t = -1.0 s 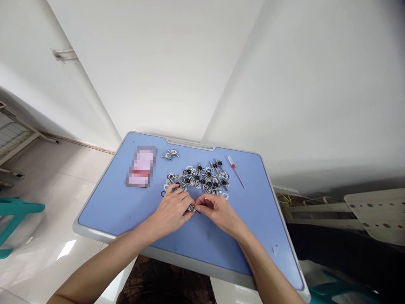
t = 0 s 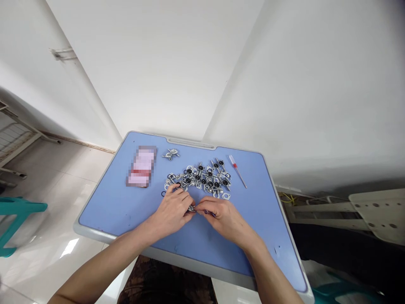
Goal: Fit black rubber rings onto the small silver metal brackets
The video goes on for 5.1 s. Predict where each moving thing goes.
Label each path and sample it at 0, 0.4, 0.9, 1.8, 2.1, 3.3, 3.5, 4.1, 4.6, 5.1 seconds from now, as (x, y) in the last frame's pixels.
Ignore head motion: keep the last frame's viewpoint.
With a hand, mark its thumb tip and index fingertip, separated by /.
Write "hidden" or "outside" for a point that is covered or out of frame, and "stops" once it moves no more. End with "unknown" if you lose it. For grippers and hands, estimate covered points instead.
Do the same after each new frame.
thin metal pick tool: (206, 212) (207, 207) (213, 195) (202, 207) stops
right hand: (202, 210)/(195, 215) (201, 206)/(197, 210) (217, 190)/(209, 192) (206, 201)/(201, 203) (206, 203)/(200, 204) (207, 202)/(202, 203) (207, 204)/(200, 204) (207, 204)/(196, 190) (209, 203)/(199, 197) (204, 204)/(204, 207)

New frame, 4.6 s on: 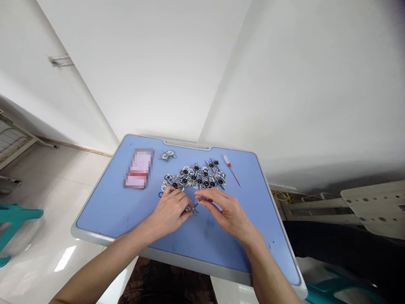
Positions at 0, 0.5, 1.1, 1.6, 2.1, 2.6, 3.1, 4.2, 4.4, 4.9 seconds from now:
right hand: (204, 201)/(194, 196) (199, 203)/(199, 205) (198, 204)/(193, 200) (196, 207)/(193, 205) (199, 206)/(190, 201) (198, 204)/(200, 207) (195, 195)/(195, 197) (196, 192)/(196, 197) (206, 190)/(200, 191) (194, 199)/(190, 195)

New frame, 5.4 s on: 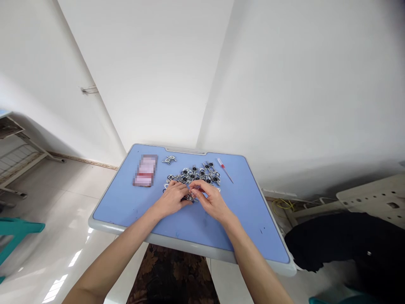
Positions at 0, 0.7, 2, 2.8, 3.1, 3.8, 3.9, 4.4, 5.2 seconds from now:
right hand: (194, 190)/(190, 188) (190, 191)/(180, 182) (191, 188)/(190, 189) (193, 187)/(187, 186) (192, 187)/(187, 188) (196, 187)/(191, 189) (195, 187)/(192, 190) (204, 182)/(201, 182) (197, 187)/(194, 185)

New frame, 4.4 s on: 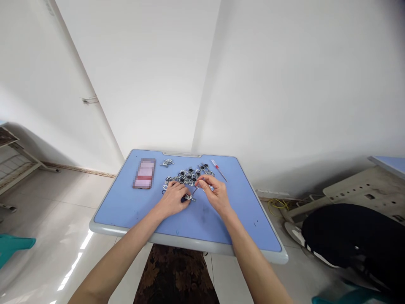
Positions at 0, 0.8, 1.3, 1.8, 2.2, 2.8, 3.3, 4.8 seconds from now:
right hand: (200, 181)/(198, 181) (194, 185)/(191, 184) (192, 183)/(195, 186) (197, 184)/(190, 177) (194, 186)/(193, 186) (192, 187)/(191, 188) (189, 189)/(187, 190) (189, 188)/(186, 190)

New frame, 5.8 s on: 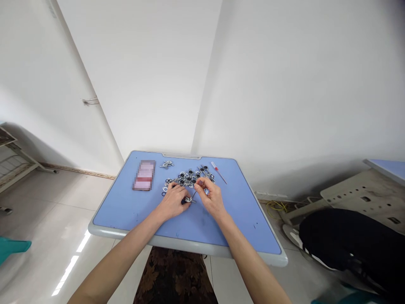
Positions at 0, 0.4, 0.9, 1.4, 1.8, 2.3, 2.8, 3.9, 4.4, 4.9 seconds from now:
silver metal bracket with black ring: (187, 199) (188, 200) (187, 199) (187, 200) (187, 199) (188, 199) (185, 190) (170, 168) stops
thin metal pick tool: (194, 193) (194, 194) (194, 193) (194, 193) (193, 191) (192, 192) (200, 184) hidden hidden hidden
left hand: (189, 201)/(190, 200) (189, 201)/(190, 200) (190, 202)/(190, 200) (190, 201)/(189, 200) (189, 201)/(189, 199) (191, 201)/(190, 200) (188, 193)/(189, 190) (169, 172)/(169, 166) (170, 170)/(172, 167) (169, 170)/(174, 169)
right hand: (196, 184)/(197, 186) (196, 185)/(196, 187) (194, 186)/(194, 188) (194, 186)/(194, 188) (194, 186)/(193, 187) (195, 185)/(196, 184) (209, 175)/(210, 175) (210, 232)/(205, 227) unknown

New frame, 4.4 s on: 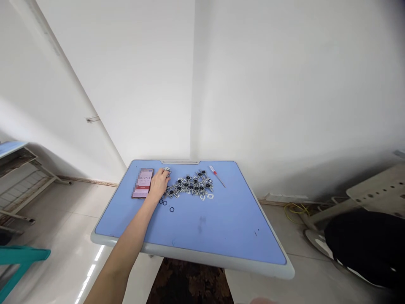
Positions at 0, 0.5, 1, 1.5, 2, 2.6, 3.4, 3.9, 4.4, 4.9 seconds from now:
thin metal pick tool: hidden hidden (201, 188) (202, 189) (203, 189) (203, 190) (208, 198) (198, 192) (192, 194) (192, 194)
silver metal bracket with black center: (171, 193) (171, 193) (171, 192) (173, 194) (188, 214) (189, 213) (184, 213) stops
left hand: (168, 177)/(170, 174) (166, 177)/(170, 175) (173, 196)/(172, 191) (173, 195)/(175, 192) (191, 217)/(189, 212) (174, 202)/(177, 205) (185, 209)/(184, 205) (166, 183)/(167, 186) (170, 191)/(175, 192) (172, 192)/(176, 191)

